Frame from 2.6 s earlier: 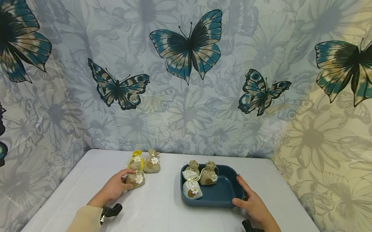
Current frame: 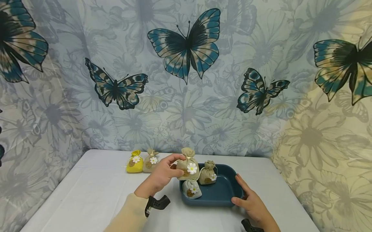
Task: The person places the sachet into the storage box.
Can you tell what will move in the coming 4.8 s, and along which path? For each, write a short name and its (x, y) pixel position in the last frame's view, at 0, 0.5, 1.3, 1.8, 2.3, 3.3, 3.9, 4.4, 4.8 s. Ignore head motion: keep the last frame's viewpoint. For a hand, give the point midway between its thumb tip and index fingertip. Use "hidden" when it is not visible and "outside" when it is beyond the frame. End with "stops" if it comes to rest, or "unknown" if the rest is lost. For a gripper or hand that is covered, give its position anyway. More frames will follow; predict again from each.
beige sachet with white flower: (188, 168) (207, 176) (212, 185) (211, 188) (210, 189) stops
left hand: (190, 167) (209, 175) (215, 184) (214, 189) (212, 190) (203, 179) (151, 156) (135, 163) (138, 164)

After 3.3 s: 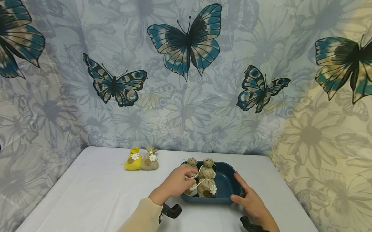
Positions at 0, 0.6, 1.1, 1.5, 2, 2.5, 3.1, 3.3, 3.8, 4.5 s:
yellow sachet with white flower: (134, 161) (134, 161) (134, 161) (134, 161) (135, 162) (135, 165) (136, 171) (136, 174) (136, 176) (151, 173)
left hand: (202, 177) (150, 153) (134, 160) (137, 162) (138, 162) (139, 167) (140, 171) (140, 173) (140, 175) (153, 170)

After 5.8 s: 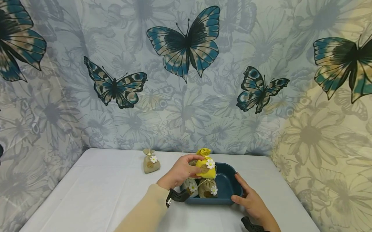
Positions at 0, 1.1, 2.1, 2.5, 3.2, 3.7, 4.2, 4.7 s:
yellow sachet with white flower: (206, 167) (224, 171) (224, 172) (222, 174) stops
left hand: (209, 166) (228, 171) (229, 176) (225, 175) (217, 169) (198, 159) (173, 155) (151, 160)

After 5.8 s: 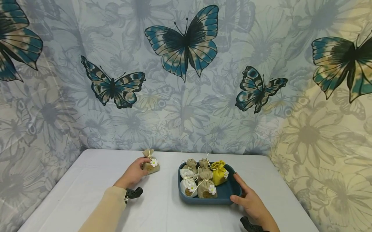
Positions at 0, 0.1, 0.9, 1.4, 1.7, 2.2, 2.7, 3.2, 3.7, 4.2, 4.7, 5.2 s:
beige sachet with white flower: (151, 164) (152, 164) (153, 166) (154, 168) (153, 168) (162, 168) (172, 165) (189, 167) (210, 172) (221, 177) (225, 183) (226, 184)
left hand: (154, 168) (154, 168) (157, 168) (157, 168) (158, 168) (165, 167) (174, 163) (190, 166) (212, 171) (224, 176) (228, 181) (231, 183)

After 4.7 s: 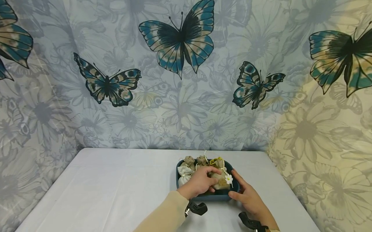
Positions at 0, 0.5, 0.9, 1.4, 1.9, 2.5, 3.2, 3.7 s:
left hand: (226, 178) (229, 180) (228, 181) (226, 180) (229, 186) (227, 185) (197, 177) (163, 184)

